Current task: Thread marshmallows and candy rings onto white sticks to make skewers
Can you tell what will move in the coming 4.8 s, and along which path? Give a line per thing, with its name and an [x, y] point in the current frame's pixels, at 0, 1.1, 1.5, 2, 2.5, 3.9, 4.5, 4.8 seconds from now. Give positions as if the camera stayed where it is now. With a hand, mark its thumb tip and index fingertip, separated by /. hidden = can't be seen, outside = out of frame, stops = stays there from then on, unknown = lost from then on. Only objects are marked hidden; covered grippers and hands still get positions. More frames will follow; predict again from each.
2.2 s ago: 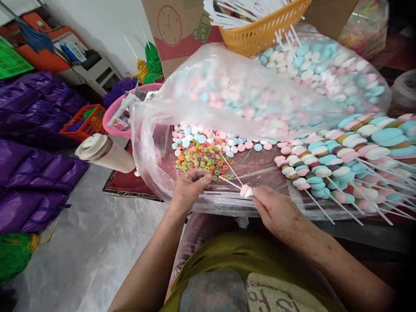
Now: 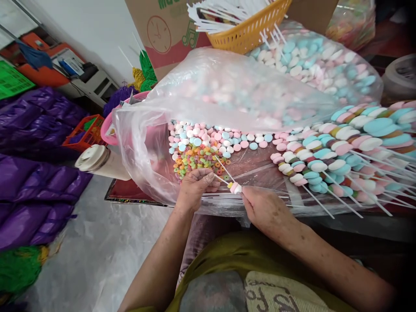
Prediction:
white skewer stick: [234, 187] [246, 170] [231, 150] [240, 153] [239, 148] [239, 181] [235, 176] [231, 182]
pink and white marshmallow pair: [237, 188] [248, 171] [244, 163] [240, 153] [239, 148] [241, 182] [235, 176] [231, 183]
blue and white marshmallow pair: hidden hidden hidden [219, 154] [226, 156] [220, 165] [226, 169] [222, 173]
left hand: [216, 174]/[213, 174] [232, 156]/[232, 156] [224, 159]/[227, 156] [223, 155]/[222, 150] [226, 156]/[225, 153] [222, 170]/[220, 161] [228, 177]/[228, 167] [218, 161]/[220, 159]
right hand: [246, 197]/[246, 203] [252, 178]/[254, 187] [231, 151]/[229, 152] [234, 155]/[235, 159] [228, 157]/[230, 158] [251, 194]/[249, 198] [242, 188]/[240, 191] [240, 189]/[242, 200]

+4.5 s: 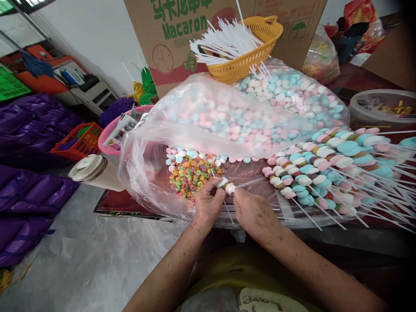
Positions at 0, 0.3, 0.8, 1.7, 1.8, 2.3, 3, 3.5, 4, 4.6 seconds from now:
white skewer stick: [229, 188] [226, 195] [234, 192] [240, 190] [240, 190] [237, 185] [237, 194] [234, 195] [235, 189] [246, 179]
pink and white marshmallow pair: [230, 188] [226, 196] [236, 193] [244, 193] [244, 194] [240, 189] [241, 197] [238, 198] [239, 192] [250, 184]
blue and white marshmallow pair: [222, 182] [217, 185] [224, 185] [234, 185] [234, 186] [230, 179] [230, 189] [228, 190] [230, 186] [242, 175]
left hand: [223, 189]/[223, 180] [214, 175]/[216, 172] [230, 176]/[233, 184] [225, 177]/[224, 176] [223, 176]/[222, 174] [221, 179]/[217, 167] [215, 182]/[211, 177] [218, 182]/[214, 177] [226, 180]/[217, 180] [215, 158]/[216, 156]
right hand: [237, 200]/[234, 204] [235, 202]/[237, 212] [241, 199]/[242, 208] [252, 201]/[253, 211] [252, 202]/[252, 211] [246, 197]/[255, 210] [247, 204]/[253, 216] [246, 206]/[249, 215] [243, 197]/[250, 209] [250, 192]/[260, 204]

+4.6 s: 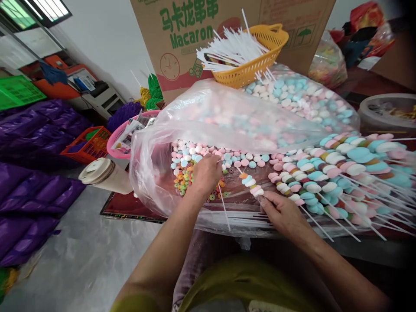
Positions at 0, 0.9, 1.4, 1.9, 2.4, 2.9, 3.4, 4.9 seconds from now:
white skewer stick: [252, 185] [266, 191] [258, 201] [251, 200] [244, 195] [239, 198] [293, 189] [287, 196]
white skewer stick: [224, 206] [224, 206] [224, 206] [224, 206] [224, 206] [224, 206] [224, 206] [256, 166]
pink and white marshmallow pair: [257, 191] [272, 197] [264, 207] [259, 208] [250, 203] [241, 205] [298, 196] hidden
blue and white marshmallow pair: [249, 181] [259, 187] [250, 196] [247, 198] [241, 193] [232, 195] [284, 186] hidden
pastel marshmallow pair: hidden [236, 172] [228, 182] [231, 185] [231, 183] [228, 183] [272, 177] hidden
left hand: [220, 163]/[221, 161] [239, 177]/[239, 171] [235, 188]/[228, 179] [232, 192]/[233, 182] [232, 189]/[235, 182] [225, 172]/[229, 182] [217, 167]/[218, 166] [232, 175]/[231, 169]
right hand: [257, 199]/[267, 212] [274, 204]/[283, 218] [267, 213]/[274, 228] [268, 220]/[268, 229] [251, 213]/[256, 225] [245, 215]/[242, 222] [303, 210]/[297, 216] [248, 173]/[255, 179]

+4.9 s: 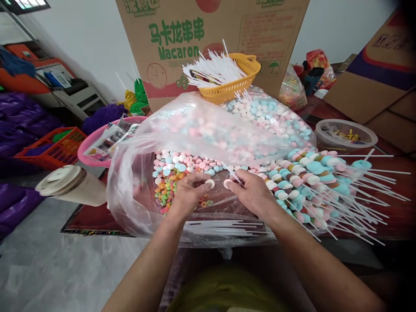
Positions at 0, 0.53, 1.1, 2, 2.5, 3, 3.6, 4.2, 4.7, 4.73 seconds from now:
white skewer stick: [234, 176] [235, 206] [222, 205] [232, 210] [238, 213] [225, 212] [226, 213] [220, 208] [217, 209] [216, 208]
pink and white marshmallow pair: [210, 184] [217, 195] [209, 192] [206, 198] [221, 209] [212, 196] [217, 200] [228, 209] [221, 210] [220, 208]
left hand: [213, 184]/[212, 178] [218, 197]/[216, 184] [217, 197]/[210, 188] [211, 205]/[207, 197] [218, 212]/[218, 199] [218, 203]/[213, 193] [219, 205]/[220, 198] [226, 216]/[226, 199] [200, 194]/[200, 195] [201, 195]/[200, 195]
right hand: [227, 182]/[233, 188] [221, 203]/[219, 197] [236, 213]/[225, 206] [224, 199]/[213, 179] [253, 208]/[248, 208] [248, 228]/[228, 207] [241, 227]/[229, 211] [239, 215]/[235, 220] [231, 216]/[231, 225] [230, 215]/[230, 225]

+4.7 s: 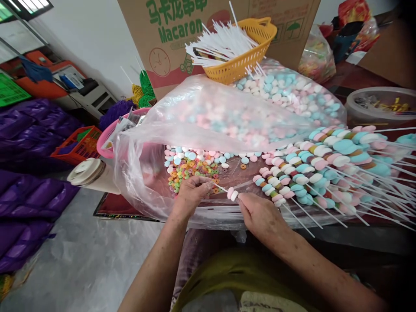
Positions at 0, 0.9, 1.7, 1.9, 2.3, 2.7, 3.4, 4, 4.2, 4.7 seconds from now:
white skewer stick: [228, 192] [230, 194] [236, 158] [240, 156] [237, 163] [246, 160] [242, 188] [240, 190] [236, 192] [232, 189]
pink and white marshmallow pair: [233, 194] [235, 196] [236, 158] [239, 156] [239, 168] [248, 166] [249, 193] [244, 193] [238, 193] [233, 189]
blue and white marshmallow pair: hidden hidden [228, 167] [227, 172] [228, 180] [235, 178] [219, 172] [223, 177] [224, 178] [225, 182]
left hand: [212, 181]/[212, 182] [215, 184]/[214, 185] [229, 168]/[229, 170] [231, 173]/[228, 170] [231, 184]/[227, 180] [239, 188]/[234, 174] [226, 179]/[217, 170] [224, 184]/[223, 174] [226, 187]/[226, 176] [229, 188]/[228, 179]
right hand: [243, 201]/[243, 210] [245, 203]/[244, 211] [244, 161]/[243, 164] [240, 165]/[241, 170] [235, 180]/[227, 176] [240, 180]/[236, 173] [258, 206]/[252, 208] [260, 215]/[250, 204] [253, 209]/[246, 206] [248, 202]/[244, 208]

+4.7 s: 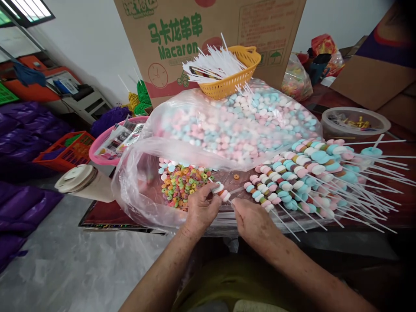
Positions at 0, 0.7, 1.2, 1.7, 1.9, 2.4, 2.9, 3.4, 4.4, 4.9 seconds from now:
white skewer stick: [224, 196] [227, 197] [234, 205] [229, 205] [229, 203] [231, 200] [230, 202] [229, 201] [226, 188] [240, 167]
pink and white marshmallow pair: [226, 196] [231, 200] [239, 208] [234, 209] [234, 207] [236, 205] [235, 205] [234, 206] [230, 193] hidden
blue and white marshmallow pair: [218, 188] [224, 197] [229, 203] [223, 202] [224, 200] [227, 195] [225, 197] [224, 197] hidden hidden
left hand: [221, 195]/[220, 185] [224, 181]/[228, 191] [209, 197]/[212, 197] [214, 193]/[212, 191] [217, 193]/[217, 193] [214, 184]/[219, 193] [215, 189]/[213, 189] [215, 189]/[213, 189] [221, 173]/[224, 179] [220, 171]/[220, 170]
right hand: [239, 208]/[235, 214] [233, 209]/[228, 210] [246, 215]/[249, 227] [245, 216]/[243, 225] [246, 216]/[243, 224] [240, 212]/[245, 224] [242, 212]/[246, 224] [241, 213]/[245, 226] [238, 197]/[233, 201] [238, 165]/[237, 169]

